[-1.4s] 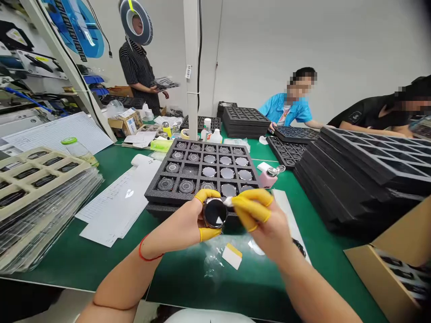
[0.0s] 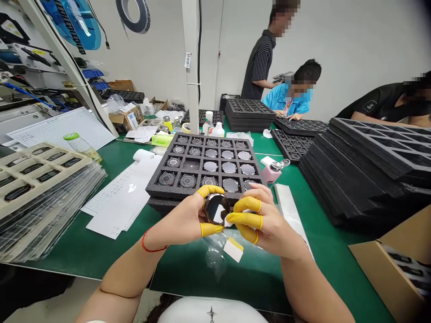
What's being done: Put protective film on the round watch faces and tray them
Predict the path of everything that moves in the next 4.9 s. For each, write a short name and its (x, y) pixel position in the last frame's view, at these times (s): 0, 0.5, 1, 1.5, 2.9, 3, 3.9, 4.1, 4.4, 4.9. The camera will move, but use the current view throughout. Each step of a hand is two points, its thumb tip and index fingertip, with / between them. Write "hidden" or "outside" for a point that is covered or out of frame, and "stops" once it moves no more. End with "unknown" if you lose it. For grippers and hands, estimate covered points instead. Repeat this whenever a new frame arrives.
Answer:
round black watch face: (218, 209) (218, 211) (213, 201) (197, 180) (207, 188) (203, 184) (226, 213) stops
small white cleaning wipe: (228, 222) (226, 203) (217, 216) (237, 232) stops
clear film backing strip: hidden hidden hidden (207, 212) (217, 215) (208, 217) hidden hidden hidden hidden
left hand: (227, 231)/(225, 197) (227, 231)/(227, 198) (223, 218)/(219, 187) (212, 193)/(197, 166) (221, 202)/(212, 177) (219, 198)/(209, 175) (233, 231)/(234, 200) stops
right hand: (236, 218)/(230, 222) (235, 205)/(226, 204) (226, 218)/(218, 220) (231, 221)/(224, 203) (239, 215)/(232, 216) (248, 223)/(244, 225) (240, 208)/(235, 205) (239, 209)/(235, 209) (239, 210)/(238, 212) (239, 209)/(239, 212)

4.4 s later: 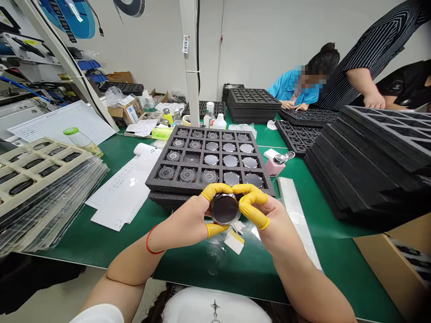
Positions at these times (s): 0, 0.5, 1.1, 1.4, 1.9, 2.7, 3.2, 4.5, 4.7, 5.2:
left hand: (232, 227)/(234, 196) (232, 227)/(235, 196) (232, 227)/(235, 196) (232, 228)/(236, 197) (232, 227)/(235, 197) (233, 228)/(235, 197) (233, 228)/(236, 196) (231, 224)/(238, 204) (237, 226)/(239, 198) (233, 220)/(231, 192)
right hand: (238, 204)/(237, 206) (239, 204)/(239, 207) (238, 205)/(238, 206) (238, 206)/(238, 206) (238, 204)/(238, 206) (238, 205)/(237, 206) (238, 206)/(237, 208) (219, 212)/(219, 206) (230, 199)/(226, 213) (226, 208)/(216, 206)

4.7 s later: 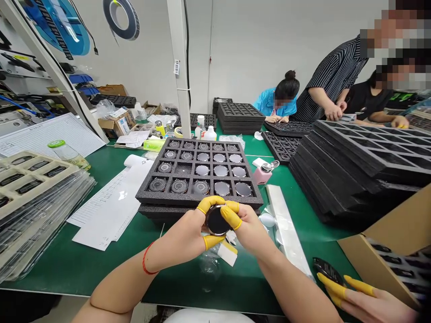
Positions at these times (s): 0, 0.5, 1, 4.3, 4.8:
round black watch face: (218, 220) (213, 212) (214, 210) (183, 169) (183, 169)
round clear protective film: (218, 220) (213, 212) (213, 210) hidden hidden
left hand: (228, 236)/(228, 208) (224, 229)/(221, 201) (221, 224)/(215, 195) (53, 178)/(49, 161) unknown
right hand: (220, 209)/(216, 223) (216, 218)/(207, 216) (218, 219)/(208, 212) unknown

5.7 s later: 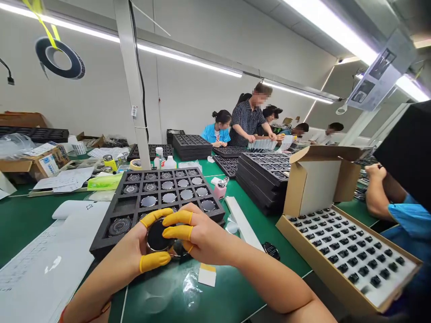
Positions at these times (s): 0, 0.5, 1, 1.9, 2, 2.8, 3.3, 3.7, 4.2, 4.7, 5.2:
round black watch face: (160, 235) (169, 255) (182, 306) (178, 248) (186, 243) (185, 233) (186, 235) (187, 237) (180, 230) (164, 218) (160, 215)
small white cleaning wipe: (204, 256) (204, 256) (204, 256) (206, 240) (205, 230) (182, 239) (198, 232) (191, 225) (189, 236) (193, 237) hidden
clear film backing strip: hidden hidden hidden (185, 282) (188, 276) hidden hidden hidden hidden (176, 241) (182, 250)
left hand: (177, 249)/(175, 212) (191, 272)/(183, 237) (203, 314)/(198, 286) (192, 261)/(183, 233) (196, 259)/(191, 229) (199, 245)/(195, 220) (196, 249)/(191, 223) (196, 249)/(192, 222) (192, 241)/(183, 216) (180, 226)/(166, 206) (178, 220)/(160, 202)
right hand: (180, 232)/(164, 239) (175, 251)/(154, 243) (186, 304)/(164, 302) (211, 244)/(200, 242) (211, 233)/(202, 230) (191, 239)/(181, 239) (206, 225)/(199, 231) (200, 224)/(190, 225) (198, 236)/(189, 235) (199, 238)/(192, 235) (189, 241)/(180, 226)

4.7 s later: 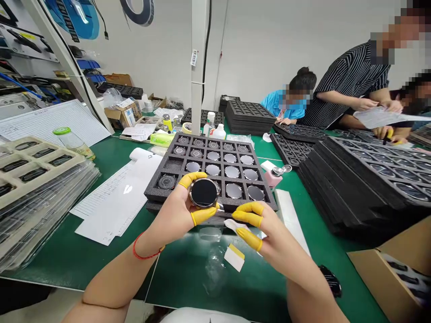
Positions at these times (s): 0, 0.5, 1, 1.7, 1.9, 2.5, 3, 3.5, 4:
round black watch face: (203, 193) (200, 189) (209, 207) (215, 204) (214, 203) (228, 218) (229, 221) stops
clear film backing strip: (212, 224) (217, 235) (227, 235) (228, 231) (225, 234) (203, 218) (186, 206) stops
round clear protective film: hidden hidden hidden hidden (228, 229) (240, 227) (232, 222) stops
left hand: (220, 210)/(208, 180) (219, 203)/(202, 173) (228, 222)/(210, 187) (230, 220)/(219, 191) (229, 219)/(219, 192) (236, 237)/(237, 206) (236, 239)/(242, 210) stops
right hand: (238, 230)/(230, 222) (224, 226)/(218, 205) (235, 237)/(232, 196) (236, 220)/(232, 219) (236, 223)/(229, 224) (247, 215)/(243, 214) (242, 215)/(238, 207) (240, 216)/(237, 208) (241, 216)/(238, 215)

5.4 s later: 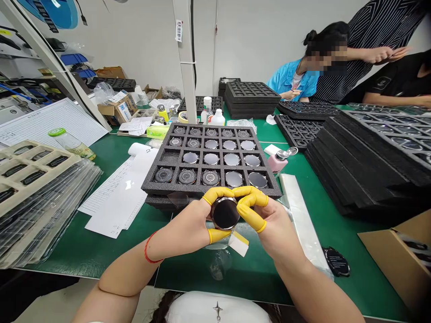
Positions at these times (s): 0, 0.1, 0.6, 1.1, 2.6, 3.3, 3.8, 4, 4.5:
round black watch face: (226, 213) (225, 211) (227, 215) (222, 213) (214, 211) (218, 215) (220, 185) (176, 150) hidden
clear film backing strip: (178, 199) (178, 199) (178, 202) hidden hidden hidden hidden (76, 257) (57, 247)
round clear protective film: (226, 213) (225, 211) (227, 215) (222, 213) (214, 211) (218, 215) (220, 185) (176, 150) hidden
left hand: (232, 231)/(237, 197) (232, 229)/(234, 197) (235, 231)/(239, 202) (228, 237)/(234, 196) (222, 236)/(224, 197) (224, 234)/(228, 198) (192, 246)/(198, 238) (59, 231)/(90, 204) outside/(58, 211)
right hand: (235, 208)/(236, 208) (237, 205)/(239, 205) (222, 211)/(219, 212) (220, 208)/(215, 208) (215, 227)/(209, 206) (219, 207)/(211, 203) (211, 171)/(210, 164) (177, 144)/(179, 143) (168, 148)/(172, 150)

